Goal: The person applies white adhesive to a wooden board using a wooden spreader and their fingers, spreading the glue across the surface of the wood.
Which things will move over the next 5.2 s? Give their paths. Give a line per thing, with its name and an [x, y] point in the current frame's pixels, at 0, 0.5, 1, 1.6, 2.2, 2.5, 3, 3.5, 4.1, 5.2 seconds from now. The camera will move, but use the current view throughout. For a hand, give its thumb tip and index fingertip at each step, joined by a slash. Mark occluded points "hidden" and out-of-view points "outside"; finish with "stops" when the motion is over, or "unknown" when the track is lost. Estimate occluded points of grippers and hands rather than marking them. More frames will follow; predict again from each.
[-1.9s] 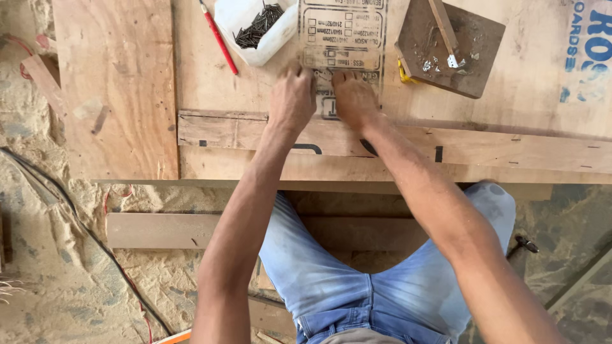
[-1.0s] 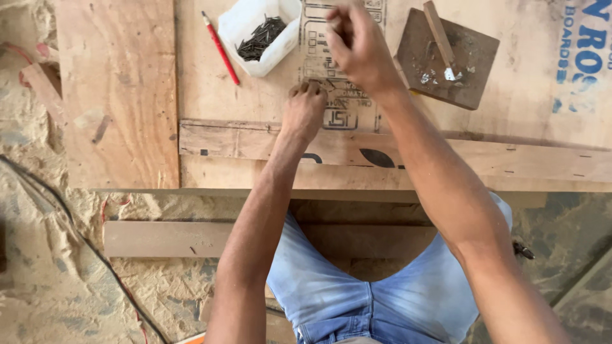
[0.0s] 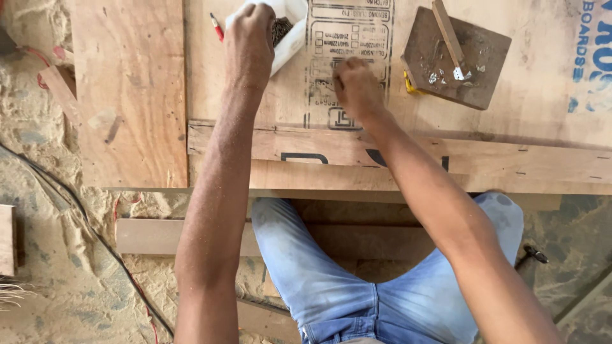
white plastic container of nails: [285, 31] [253, 32] outside outside stops
brown board with cut corners: [455, 58] [455, 58] [455, 58] [442, 70] [461, 79] [494, 66] stops
wooden glue spreader stick: [448, 39] [448, 39] [448, 39] [448, 39] [448, 39] [513, 47] [569, 9] [452, 42] [426, 75] [537, 88]
yellow glue tub: [409, 83] [409, 83] hidden hidden [421, 82] [421, 79] [406, 65] [400, 64] [405, 63] [411, 42]
left hand: [268, 12]/[269, 14] [236, 38]/[210, 34] [221, 19]/[223, 20] [408, 109]/[401, 73] [407, 110]/[395, 64] [390, 102]/[398, 52] [378, 97]/[383, 47] [385, 87]/[381, 44] [391, 82]/[385, 46] [366, 82]/[361, 50]
right hand: [337, 80]/[339, 77] [289, 19]/[292, 12] [398, 123]/[396, 118] [430, 130]/[467, 53] [445, 115]/[494, 80] [486, 76]/[477, 50] [521, 51]/[515, 58] [423, 73]/[424, 63] [399, 99]/[400, 101] [472, 114]/[482, 91]

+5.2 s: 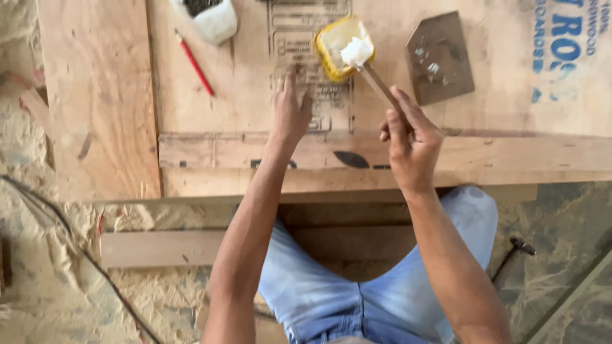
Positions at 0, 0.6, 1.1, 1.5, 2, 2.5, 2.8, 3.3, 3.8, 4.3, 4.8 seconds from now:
wooden glue spreader stick: [381, 88] [463, 175] [550, 211] [558, 208] [475, 163] [463, 149] [446, 156] [443, 166] [421, 171] [385, 174] [464, 157]
long thin plywood strip: [382, 153] [372, 142] [375, 123] [375, 121] [376, 108] [377, 97] stops
left hand: [306, 96]/[294, 68] [364, 170]/[363, 143] [378, 143]/[370, 134] [391, 121]/[368, 132] [380, 168]/[383, 146] [354, 172]/[360, 150] [356, 172]/[359, 153] [359, 171]/[359, 151] [351, 167]/[352, 152] [326, 167]/[325, 148] [357, 171]/[355, 149]
right hand: [390, 112]/[395, 89] [473, 191]/[473, 172] [552, 226]/[551, 205] [560, 229]/[560, 208] [489, 183]/[482, 164] [458, 164]/[464, 147] [432, 176]/[449, 158] [430, 182]/[445, 166] [407, 197]/[415, 181] [383, 199]/[376, 182] [474, 169]/[470, 162]

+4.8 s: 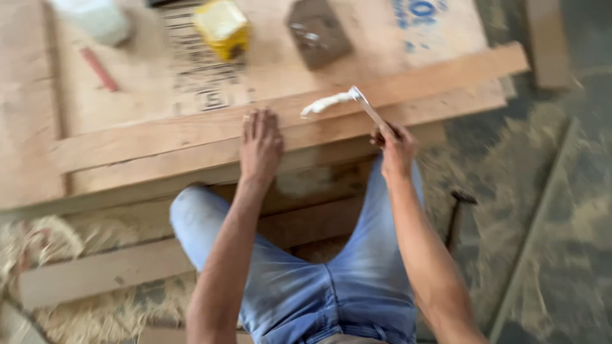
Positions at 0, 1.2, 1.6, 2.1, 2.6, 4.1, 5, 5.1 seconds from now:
wooden glue spreader stick: [372, 113] [391, 108] [396, 105] [397, 108] [398, 106] [255, 25] [251, 17] [251, 16]
left hand: [279, 137]/[272, 113] [287, 136]/[282, 106] [278, 139]/[284, 109] [282, 139]/[282, 110] [282, 137]/[283, 109] [264, 157]/[220, 153] [263, 154]/[231, 139] [266, 147]/[241, 128]
right hand: [384, 124]/[382, 120] [392, 124]/[395, 108] [399, 122]/[403, 107] [398, 126]/[400, 105] [409, 127]/[404, 105] [273, 34]/[280, 30] [332, 119]/[349, 87] [324, 119]/[348, 85]

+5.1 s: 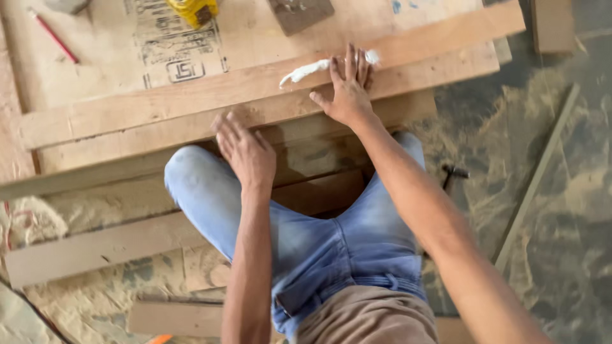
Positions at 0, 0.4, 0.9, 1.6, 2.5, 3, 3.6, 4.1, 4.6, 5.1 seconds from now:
left hand: [256, 134]/[227, 117] [261, 126]/[247, 95] [376, 90]/[381, 56] [434, 76]/[455, 43] [425, 79]/[453, 45] [343, 120]/[339, 90] [295, 133]/[281, 105] [403, 101]/[416, 68] [419, 82]/[439, 51] [416, 79]/[435, 51]
right hand: [313, 96]/[334, 56] [304, 98]/[319, 70] [427, 63]/[429, 46] [501, 42]/[494, 15] [514, 76]/[506, 43] [353, 106]/[351, 77] [329, 106]/[332, 94] [472, 62]/[460, 42] [447, 89]/[472, 47] [467, 72]/[463, 51]

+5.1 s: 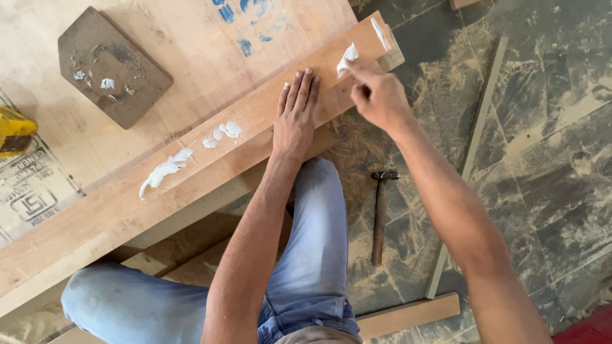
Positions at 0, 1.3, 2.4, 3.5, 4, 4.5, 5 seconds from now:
left hand: [304, 108]/[314, 75] [305, 107]/[314, 74] [300, 111]/[312, 73] [303, 107]/[313, 73] [302, 111]/[313, 75] [301, 113]/[312, 77] [299, 129]/[300, 96]
right hand: [359, 85]/[350, 60] [363, 90]/[351, 59] [390, 70]/[383, 30] [374, 62]/[369, 39] [390, 44]/[392, 16] [383, 58]/[391, 16] [343, 111]/[356, 64]

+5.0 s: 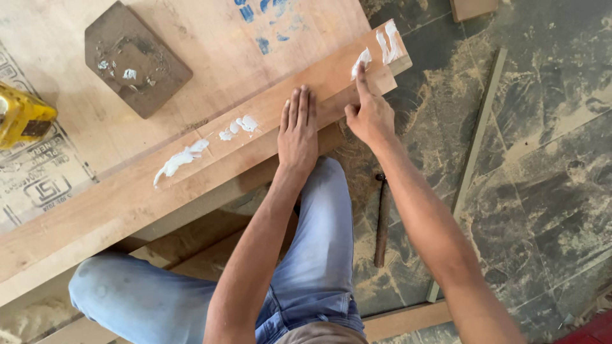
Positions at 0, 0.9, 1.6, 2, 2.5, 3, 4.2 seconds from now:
left hand: [308, 123]/[310, 90] [301, 128]/[307, 95] [301, 132]/[307, 96] [311, 127]/[308, 97] [306, 129]/[304, 101] [306, 127]/[305, 97] [302, 128]/[305, 96]
right hand: [350, 106]/[364, 60] [354, 74]/[365, 43] [308, 84]/[333, 57] [280, 124]/[285, 91] [199, 198]/[178, 154] [215, 178]/[193, 162] [334, 118]/[350, 76]

